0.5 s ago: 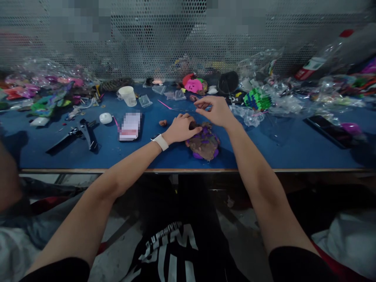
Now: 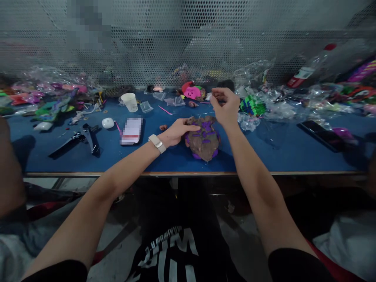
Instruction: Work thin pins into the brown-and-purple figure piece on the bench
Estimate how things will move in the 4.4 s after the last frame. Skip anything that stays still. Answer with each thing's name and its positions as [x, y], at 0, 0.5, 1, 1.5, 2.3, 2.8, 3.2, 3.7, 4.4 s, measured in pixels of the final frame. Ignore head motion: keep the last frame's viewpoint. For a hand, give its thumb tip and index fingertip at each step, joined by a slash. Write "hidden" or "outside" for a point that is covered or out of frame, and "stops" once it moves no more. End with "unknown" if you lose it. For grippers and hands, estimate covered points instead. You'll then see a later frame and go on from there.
brown-and-purple figure piece: [202, 139] [179, 104] [176, 100] [175, 100] [176, 100] [174, 98] stops
left hand: [204, 127]/[200, 126] [169, 97]/[167, 99] [164, 97]/[164, 97] [163, 96]/[164, 93] [163, 95]/[163, 95] [160, 94]/[160, 92] stops
right hand: [208, 95]/[210, 91] [200, 101]/[202, 100] [195, 106]/[196, 105] [193, 108]/[197, 107] [194, 105]/[196, 106] [190, 112]/[194, 105] [192, 110]/[192, 109] [193, 106]/[193, 108] [188, 115]/[190, 114]

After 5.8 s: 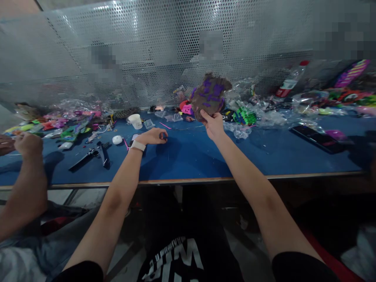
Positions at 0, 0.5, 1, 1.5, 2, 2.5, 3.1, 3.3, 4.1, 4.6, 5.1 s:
brown-and-purple figure piece: [209, 96] [196, 107] [188, 119] [186, 138] stops
small brown part: [163, 136] [174, 128] [161, 122] [173, 125] [177, 130] [168, 125] hidden hidden [169, 131] [166, 131] hidden
thin metal pin: hidden hidden hidden hidden hidden [200, 116] hidden hidden [182, 126] stops
left hand: [166, 143]/[168, 139] [183, 131]/[179, 130] [169, 118]/[168, 121] [177, 128]/[178, 126] [180, 132]/[182, 130] [171, 124]/[175, 121] [180, 128]/[182, 127] [180, 129]/[183, 129] [167, 116]/[166, 127] [166, 118]/[165, 122] [168, 125]/[164, 122]
right hand: [198, 109]/[200, 107] [192, 115]/[194, 116] [187, 121]/[191, 126] [194, 120]/[200, 132] [179, 130]/[179, 132] [230, 96]/[229, 102] [183, 127]/[182, 125] [186, 124]/[187, 126] [190, 117]/[188, 120] [191, 122]/[188, 123] [189, 123]/[187, 124]

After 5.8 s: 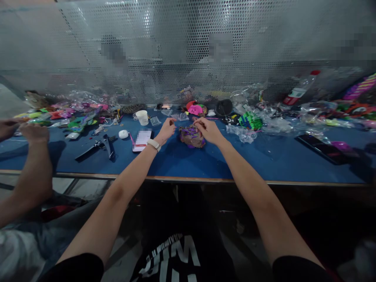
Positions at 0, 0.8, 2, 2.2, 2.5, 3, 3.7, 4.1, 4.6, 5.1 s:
left hand: [176, 126]/[176, 121] [173, 125]/[178, 123] [173, 119]/[173, 121] [175, 118]/[175, 126] [172, 124]/[168, 131] [182, 133]/[180, 125] [190, 131]/[189, 126] [171, 122]/[175, 122] [186, 131]/[190, 129] [189, 131]/[193, 124]
right hand: [194, 124]/[194, 126] [192, 123]/[199, 130] [191, 126]/[198, 132] [194, 123]/[198, 132] [195, 120]/[197, 127] [190, 132]/[189, 128] [187, 131]/[189, 130] [202, 116]/[204, 118] [188, 132]/[187, 128] [188, 133]/[185, 131]

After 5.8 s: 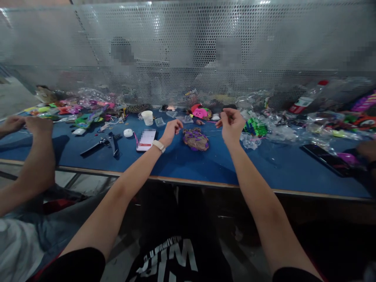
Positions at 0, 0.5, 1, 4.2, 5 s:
thin metal pin: [207, 121] [189, 128] [188, 129] hidden hidden
left hand: [179, 123]/[180, 127] [172, 121]/[170, 116] [168, 118]/[170, 119] unknown
right hand: [220, 111]/[221, 111] [193, 133]/[195, 134] [194, 132]/[196, 134] [195, 128]/[194, 130] [200, 125]/[203, 135]

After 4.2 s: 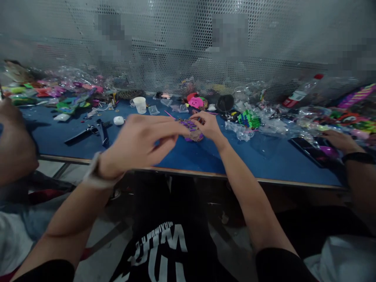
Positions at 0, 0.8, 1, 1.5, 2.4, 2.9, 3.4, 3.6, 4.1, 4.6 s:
brown-and-purple figure piece: [192, 130] [192, 130] [192, 128] [194, 126] [183, 109] [178, 103] [176, 98] [176, 99] [179, 97] [183, 97]
right hand: [190, 118]/[190, 120] [196, 115]/[198, 126] [198, 114]/[199, 121] [209, 108]/[206, 111] [213, 109]/[212, 113] [204, 110]/[202, 120] [207, 108]/[204, 118] [202, 111]/[201, 113] [193, 112]/[192, 116] [204, 105]/[200, 111]

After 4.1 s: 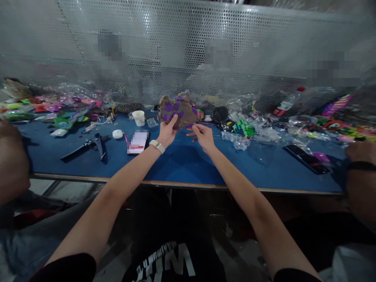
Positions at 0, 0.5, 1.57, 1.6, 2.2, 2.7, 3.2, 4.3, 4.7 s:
brown-and-purple figure piece: [178, 112] [181, 112] [183, 116] [183, 116] [184, 117] [184, 115] [184, 116] [185, 120] [189, 122]
left hand: [178, 114]/[177, 111] [187, 123]/[186, 115] [187, 124]/[186, 117] [187, 125]/[187, 117] [188, 124]/[188, 122] [188, 125]/[189, 122] [188, 126]/[189, 118] [188, 127]/[187, 120] [188, 125]/[183, 118]
right hand: [192, 125]/[190, 128] [201, 118]/[198, 122] [197, 122]/[198, 130] [198, 122]/[198, 130] [201, 120]/[195, 125] [198, 123]/[197, 126] [201, 119]/[199, 124] [195, 125]/[198, 129] [189, 135]/[192, 127]

